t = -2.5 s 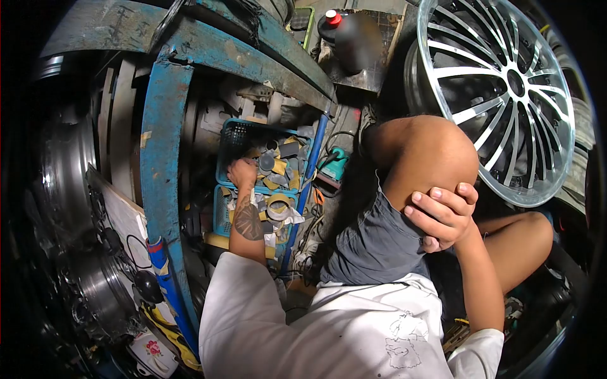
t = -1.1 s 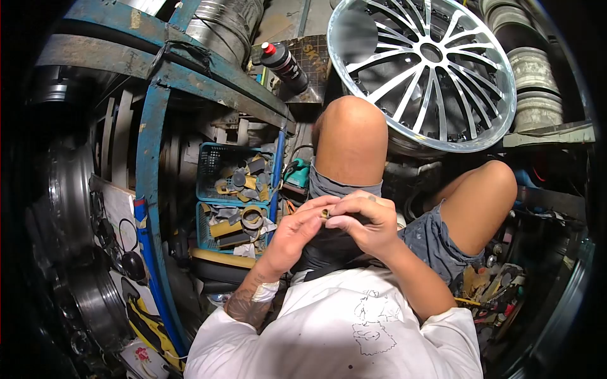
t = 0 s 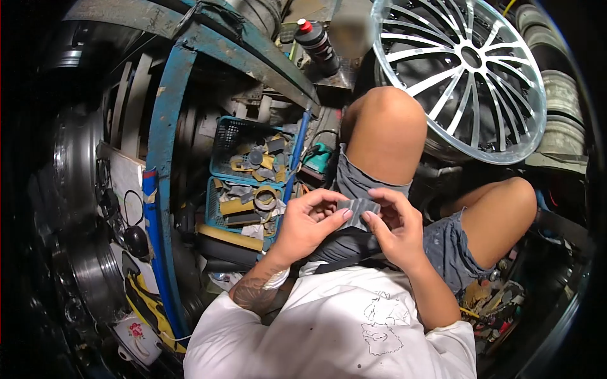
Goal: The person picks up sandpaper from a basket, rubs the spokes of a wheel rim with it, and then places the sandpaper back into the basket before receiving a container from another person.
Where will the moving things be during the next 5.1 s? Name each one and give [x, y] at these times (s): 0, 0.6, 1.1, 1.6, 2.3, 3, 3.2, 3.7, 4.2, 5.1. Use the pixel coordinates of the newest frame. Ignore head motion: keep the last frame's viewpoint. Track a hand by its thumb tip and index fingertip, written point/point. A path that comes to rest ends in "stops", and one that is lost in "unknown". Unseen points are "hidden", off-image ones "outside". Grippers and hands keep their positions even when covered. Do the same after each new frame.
left hand: [343, 213]/[343, 199] [249, 151]/[245, 143] [287, 153]/[278, 142] [260, 173]/[262, 166] [255, 153]/[251, 139] [245, 144]/[237, 133] [258, 155]/[253, 141] [275, 175]/[270, 170] [242, 149]/[248, 152] [270, 158]/[267, 161]
right hand: [367, 215]/[371, 194] [359, 222]/[353, 212] [357, 219]/[350, 208] [357, 224]/[349, 211] stops

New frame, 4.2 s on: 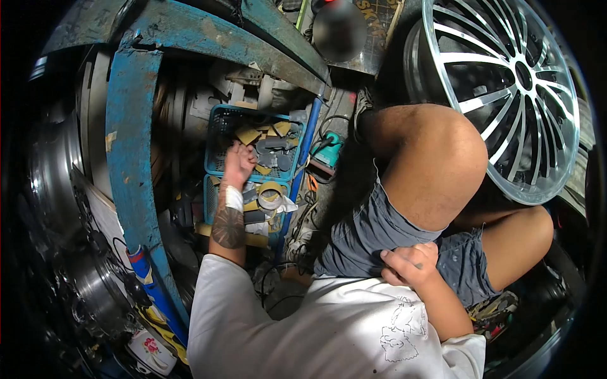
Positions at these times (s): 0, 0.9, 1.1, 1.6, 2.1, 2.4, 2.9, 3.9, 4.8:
left hand: [241, 140]/[249, 144] [274, 151]/[271, 153] [265, 153]/[264, 152] [267, 141]/[263, 140] [262, 141]/[258, 137] [251, 150]/[243, 141] [288, 134]/[291, 144] unknown
right hand: [386, 262]/[382, 256] [387, 262]/[383, 256] [385, 261]/[381, 255] [386, 267]/[385, 260] [383, 272]/[381, 263] [378, 276]/[375, 269] [397, 284]/[389, 275] [427, 236]/[419, 227] [434, 235]/[427, 228]

